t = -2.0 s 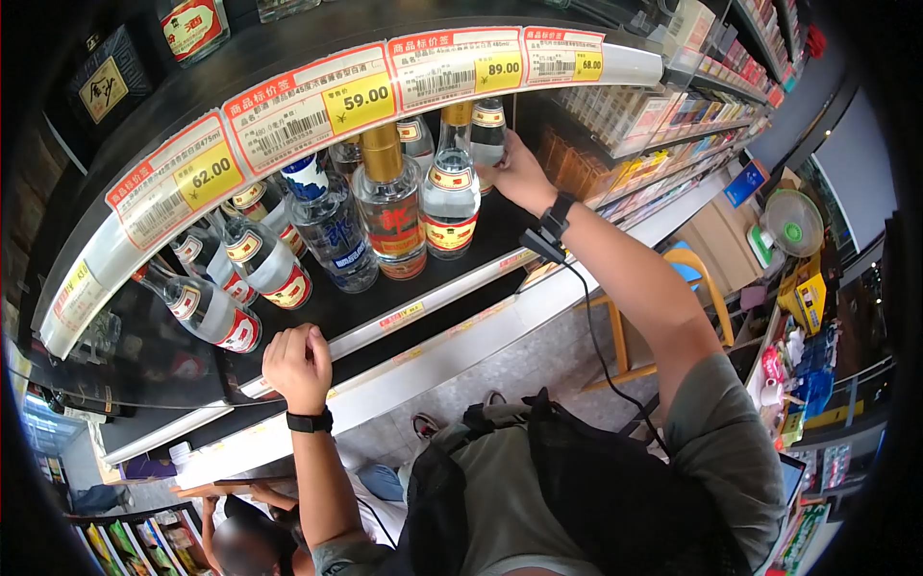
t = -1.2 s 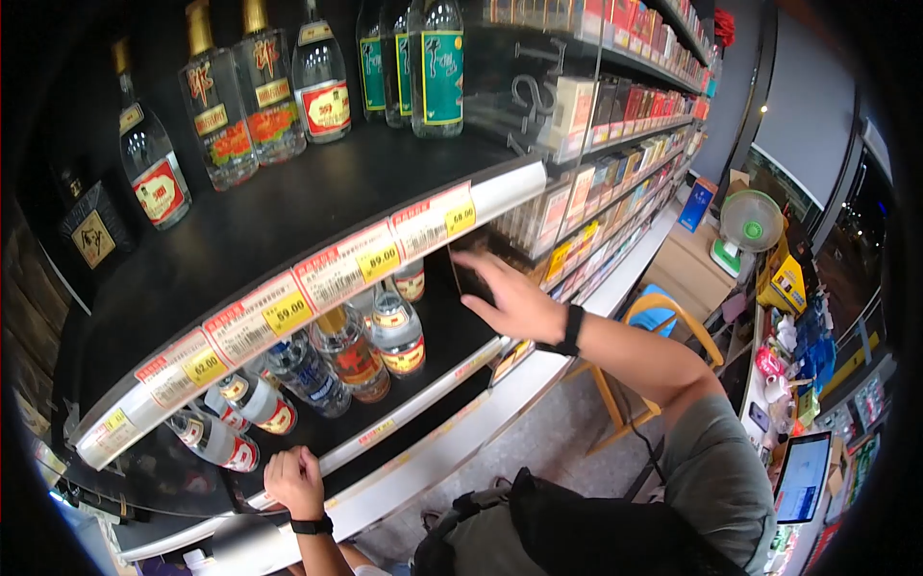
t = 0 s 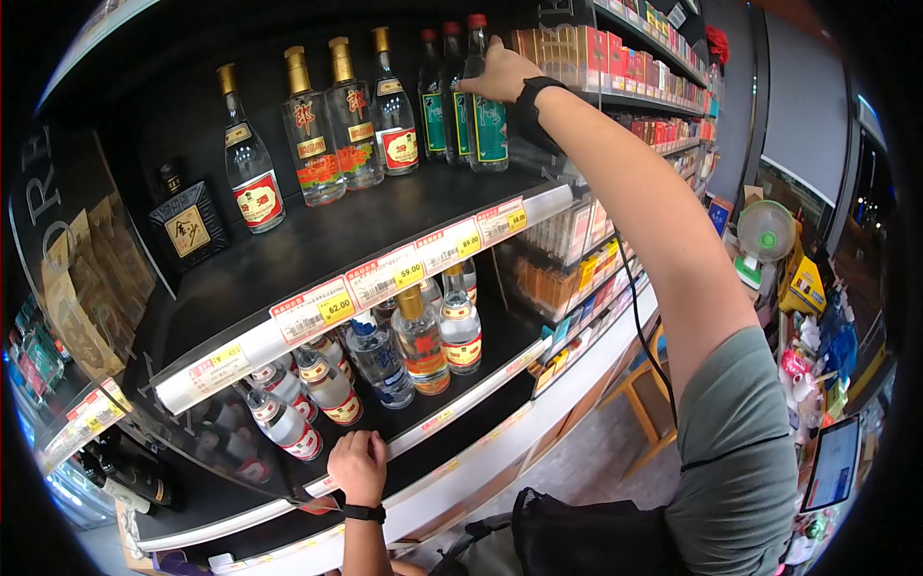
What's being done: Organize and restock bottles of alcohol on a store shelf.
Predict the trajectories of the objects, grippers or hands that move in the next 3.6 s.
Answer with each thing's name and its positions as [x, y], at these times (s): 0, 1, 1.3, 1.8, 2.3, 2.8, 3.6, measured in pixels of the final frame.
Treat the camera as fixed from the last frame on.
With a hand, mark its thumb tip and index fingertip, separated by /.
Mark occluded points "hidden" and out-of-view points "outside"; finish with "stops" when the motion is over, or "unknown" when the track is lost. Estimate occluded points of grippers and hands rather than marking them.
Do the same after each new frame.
green-label bottle with red cap: [486, 115] [560, 137] [641, 209] [577, 344] [496, 297] [469, 285] [453, 274]
left hand: [375, 431]/[371, 440] [369, 431]/[369, 441] [362, 432]/[362, 441] [354, 433]/[355, 441] [355, 433]/[357, 442] [355, 435]/[357, 440] [348, 439]/[349, 442]
right hand: [454, 82]/[498, 33] [563, 161]/[587, 111] [687, 250]/[716, 178] [583, 355]/[601, 301] [506, 308]/[513, 262] [473, 285]/[481, 251] [459, 284]/[474, 228]

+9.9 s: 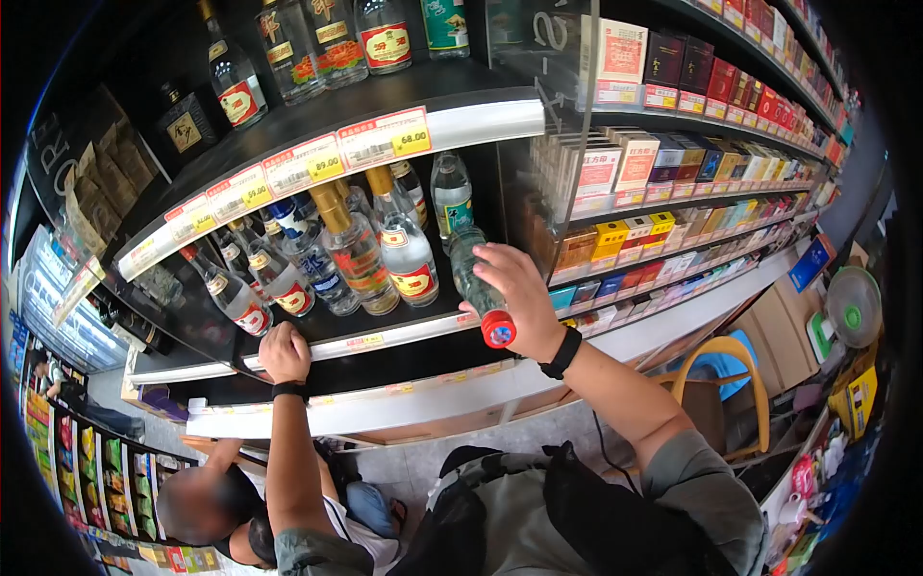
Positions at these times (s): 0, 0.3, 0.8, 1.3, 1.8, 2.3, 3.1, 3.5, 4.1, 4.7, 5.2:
green-label bottle with red cap: [477, 276] [474, 276] [469, 245] [467, 219] [463, 223] [465, 220] [462, 223] [463, 226] [461, 229] [468, 227] [459, 229]
right hand: [464, 308]/[472, 264] [463, 297]/[471, 247] [453, 260]/[472, 193] [447, 230]/[481, 187] [442, 234]/[479, 189] [460, 273]/[494, 223] [456, 275]/[486, 228] [455, 276]/[486, 229] [451, 280]/[482, 230] [451, 281]/[498, 222] [458, 279]/[491, 234]

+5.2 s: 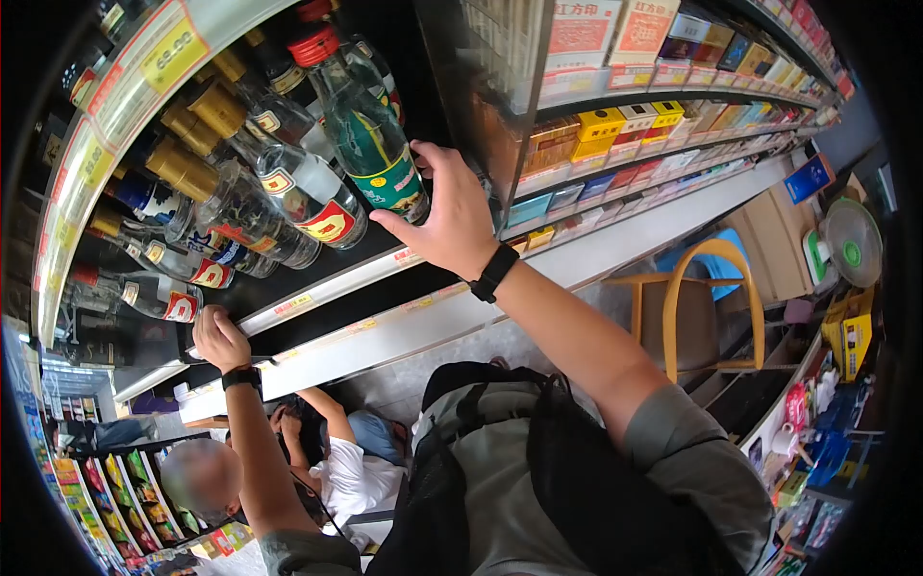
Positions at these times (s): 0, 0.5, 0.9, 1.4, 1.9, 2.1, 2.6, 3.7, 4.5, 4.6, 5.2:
green-label bottle with red cap: [369, 141] [363, 145] [362, 144] [360, 146] [357, 142] [356, 141] [371, 146] [492, 335] [575, 447] [589, 444] [575, 422]
left hand: [217, 307]/[224, 310] [216, 308]/[223, 312] [216, 309]/[221, 310] [216, 308]/[221, 306] [217, 306]/[220, 306] [217, 308]/[221, 306] [217, 308]/[223, 314] [214, 346]/[214, 342] unknown
right hand: [380, 210]/[417, 139] [379, 216]/[411, 150] [381, 215]/[412, 166] [391, 213]/[413, 198] [390, 215]/[412, 198] [387, 212]/[412, 193] [373, 204]/[410, 149] [415, 334]/[461, 248] [553, 422]/[583, 384] [570, 418]/[604, 388] [554, 416]/[593, 376]

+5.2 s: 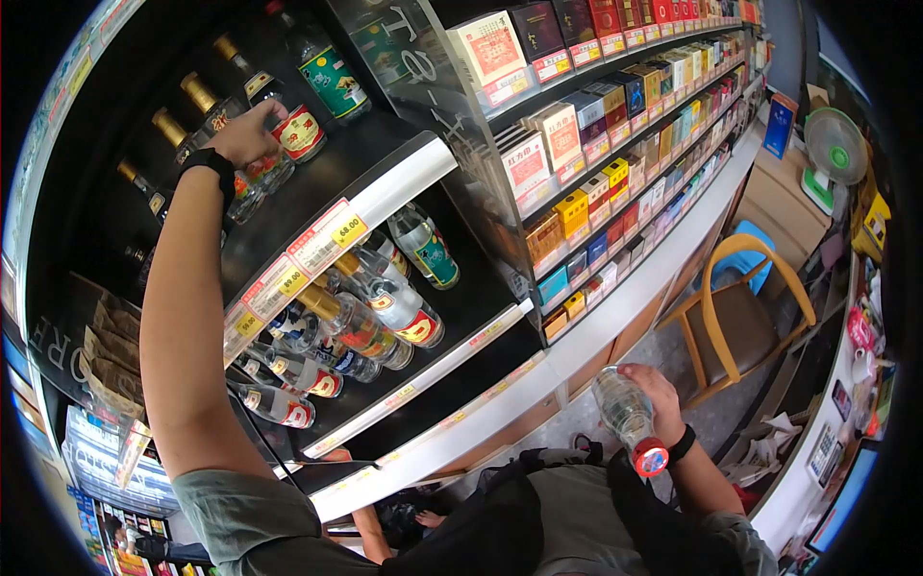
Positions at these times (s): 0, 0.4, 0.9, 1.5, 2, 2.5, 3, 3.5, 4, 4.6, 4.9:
green-label bottle with red cap: [627, 412] [616, 414] [583, 413] [581, 419] [583, 428] [587, 428] [604, 408] [561, 369] [549, 349] [597, 335] [585, 331]
left hand: [275, 145]/[281, 116] [274, 144]/[281, 118] [275, 154]/[283, 134] [282, 125]/[289, 105] [291, 122]/[307, 93] [291, 120]/[304, 92] [248, 117]/[244, 88] [295, 334]/[289, 333] [407, 490]/[415, 475] [409, 464]/[404, 464] [362, 418]/[360, 417]
right hand: [612, 416]/[624, 370] [608, 415]/[614, 372] [580, 419]/[579, 378] [581, 424]/[578, 384] [583, 435]/[582, 397] [585, 440]/[584, 398] [556, 441]/[567, 375] [515, 434]/[515, 350] [494, 426]/[490, 341] [533, 409]/[556, 293] [523, 408]/[535, 309]

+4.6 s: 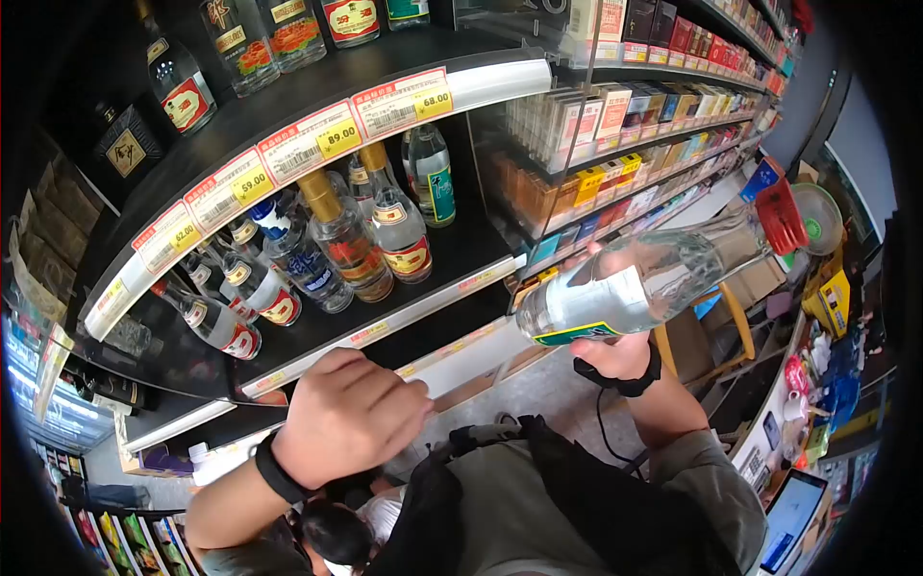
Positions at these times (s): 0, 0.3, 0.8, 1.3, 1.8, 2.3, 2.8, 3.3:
green-label bottle with red cap: [635, 284] [634, 274] [629, 276] [677, 58] outside outside outside outside
left hand: [415, 403]/[413, 402] [334, 349]/[332, 348] [278, 334]/[279, 338] [288, 337]/[286, 341] stops
right hand: [564, 349]/[593, 241] [556, 346]/[589, 245] [547, 346]/[577, 244] [690, 118]/outside outside outside outside outside

